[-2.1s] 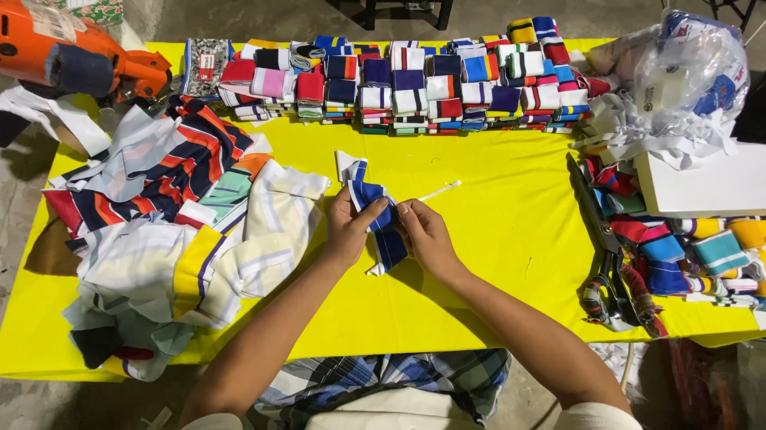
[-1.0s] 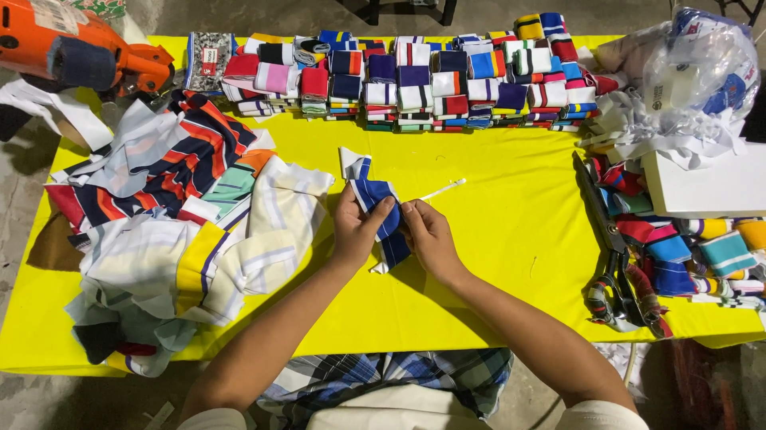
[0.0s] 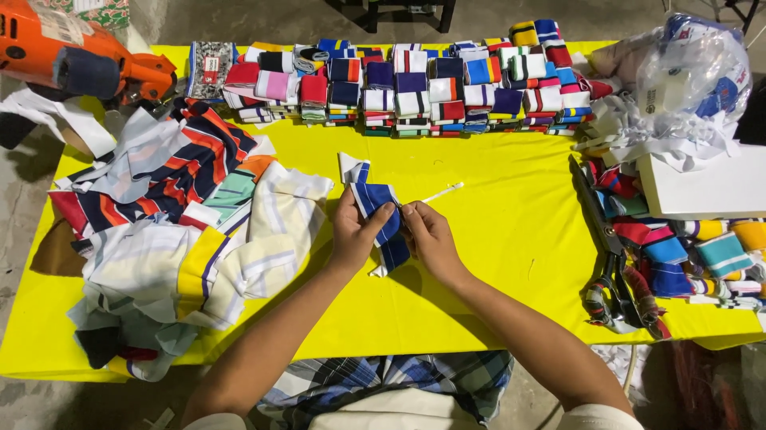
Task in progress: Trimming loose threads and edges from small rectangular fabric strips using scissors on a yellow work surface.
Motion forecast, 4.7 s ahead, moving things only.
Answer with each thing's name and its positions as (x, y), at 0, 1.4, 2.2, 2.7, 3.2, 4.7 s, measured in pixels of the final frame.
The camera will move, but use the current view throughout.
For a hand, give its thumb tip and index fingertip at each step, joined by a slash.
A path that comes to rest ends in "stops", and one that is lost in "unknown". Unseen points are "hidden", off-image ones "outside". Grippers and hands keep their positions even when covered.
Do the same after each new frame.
blue fabric strip with white stripes: (384, 219) (385, 218) (385, 218) (386, 218) (383, 216) (395, 230)
small black thread snips: hidden (403, 209) (404, 209) (404, 210) (438, 191) (429, 198)
left hand: (387, 208)/(374, 188) (393, 212)/(377, 186) (393, 215)/(374, 185) (398, 215)/(379, 192) (394, 208)/(386, 188) (367, 186)/(413, 205)
right hand: (408, 207)/(398, 225) (410, 207)/(400, 225) (410, 207)/(400, 225) (412, 204)/(401, 224) (418, 189)/(412, 189) (411, 212)/(413, 217)

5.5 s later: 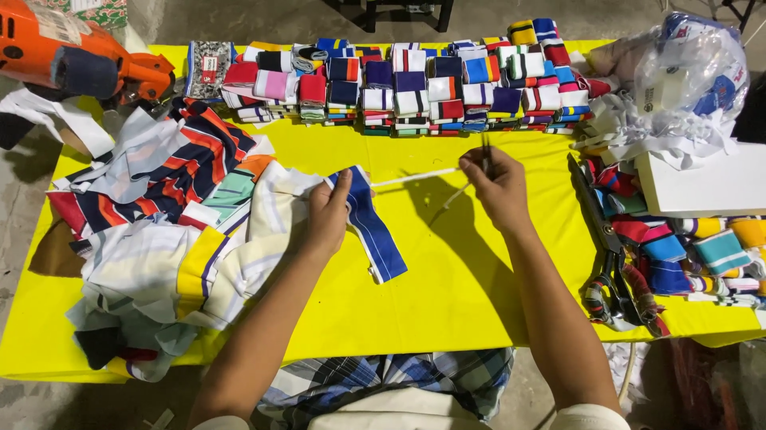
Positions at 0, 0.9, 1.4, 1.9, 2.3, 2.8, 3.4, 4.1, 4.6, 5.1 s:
blue fabric strip with white stripes: (367, 223) (374, 220) (379, 220) (382, 219) stops
small black thread snips: (487, 159) (399, 203) (396, 206) hidden hidden hidden hidden hidden hidden hidden
thin white fabric edge trimming: (429, 176) (437, 188) stops
left hand: (332, 182)/(342, 184) (371, 192)/(365, 179) (376, 204)/(368, 189) (386, 210)/(378, 194) (389, 211)/(379, 194) (392, 212)/(383, 195) (391, 213)/(378, 193) (396, 219)/(385, 197) stops
right hand: (462, 164)/(463, 161) (406, 196)/(405, 229) (403, 203)/(393, 227) (405, 202)/(395, 227) (407, 202)/(397, 227) stops

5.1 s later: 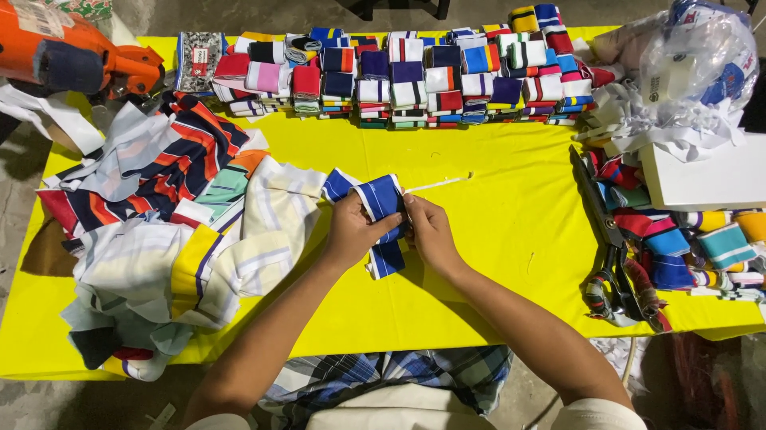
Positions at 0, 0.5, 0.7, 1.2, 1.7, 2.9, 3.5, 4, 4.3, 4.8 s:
blue fabric strip with white stripes: (383, 215) (385, 216) (385, 216) (385, 213) (385, 214) (368, 218) (361, 215) (383, 218) (385, 216) (382, 223)
small black thread snips: hidden hidden hidden (404, 201) (426, 189) (424, 188) (419, 194) (415, 198) (412, 196) (408, 207)
thin white fabric edge trimming: (437, 184) (437, 184) (437, 184) (437, 184) hidden (392, 199) (420, 184) (445, 185) stops
left hand: (394, 220)/(383, 197) (399, 219)/(387, 200) (404, 221)/(391, 202) (406, 219)/(394, 195) (405, 248)/(399, 202) (355, 182)/(353, 172) (336, 174)/(332, 169) (386, 204)/(385, 210) (393, 203)/(392, 188) (393, 197)/(396, 215)
right hand: (406, 193)/(396, 220) (408, 193)/(397, 221) (407, 188)/(396, 218) (406, 189)/(400, 221) (405, 194)/(402, 184) (408, 204)/(406, 203) (472, 167)/(476, 151) (401, 209)/(397, 199) (397, 209)/(396, 205) (390, 214)/(389, 214)

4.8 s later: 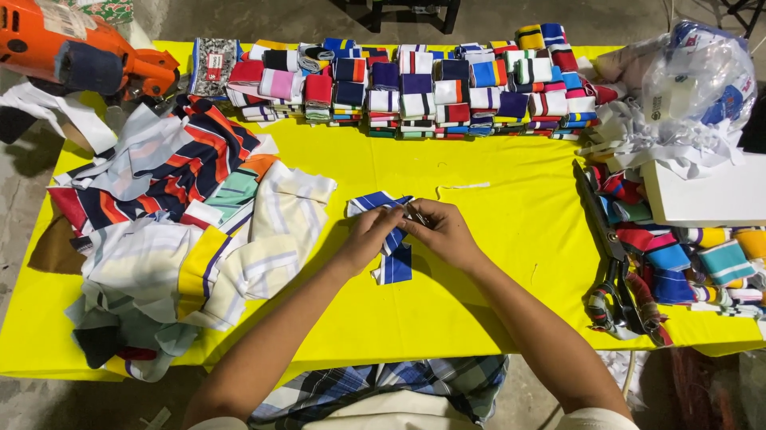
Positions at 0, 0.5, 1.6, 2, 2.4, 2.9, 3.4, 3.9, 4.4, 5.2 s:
small black thread snips: (416, 215) (430, 205) (443, 196) (441, 194) (433, 196) (425, 200) (395, 206) (396, 208) (398, 211) (402, 216)
left hand: (402, 205)/(404, 223) (367, 193)/(372, 188) (387, 203)/(388, 213) (403, 212)/(397, 223) (385, 202)/(386, 197) (375, 196)/(376, 192) (375, 197)/(373, 200) (372, 198)/(374, 191) (381, 201)/(380, 195) (389, 194)/(386, 201)
right hand: (399, 222)/(398, 221) (409, 211)/(408, 204) (412, 208)/(410, 208) (413, 206)/(411, 206) (410, 207)/(409, 209) (410, 206)/(415, 196) (398, 216)/(392, 204) (410, 207)/(392, 221) (409, 211)/(391, 218) (410, 214)/(390, 219)

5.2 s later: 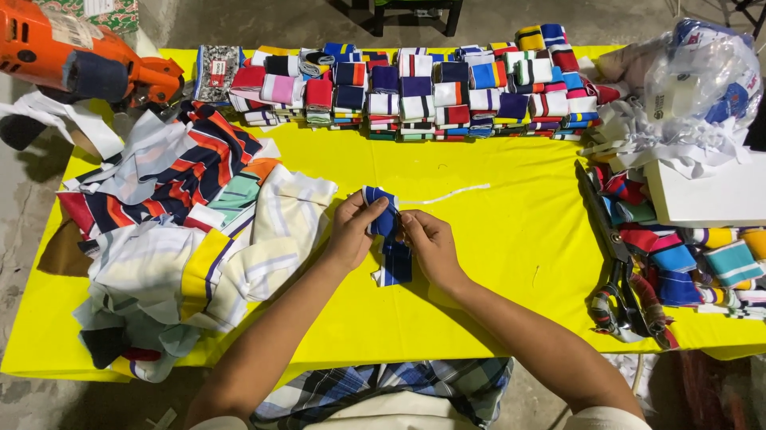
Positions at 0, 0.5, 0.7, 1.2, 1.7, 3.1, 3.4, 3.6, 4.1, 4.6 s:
left hand: (386, 196)/(383, 202) (375, 194)/(374, 208) (384, 203)/(373, 194) (372, 198)/(369, 199) (390, 205)/(383, 202) (391, 208)/(383, 201) (392, 209)/(383, 203) (393, 210)/(383, 201) (388, 210)/(376, 193) (397, 216)/(387, 198)
right hand: (408, 215)/(388, 220) (406, 214)/(391, 228) (407, 213)/(393, 228) (405, 215)/(393, 232) (408, 213)/(396, 229) (410, 211)/(399, 231) stops

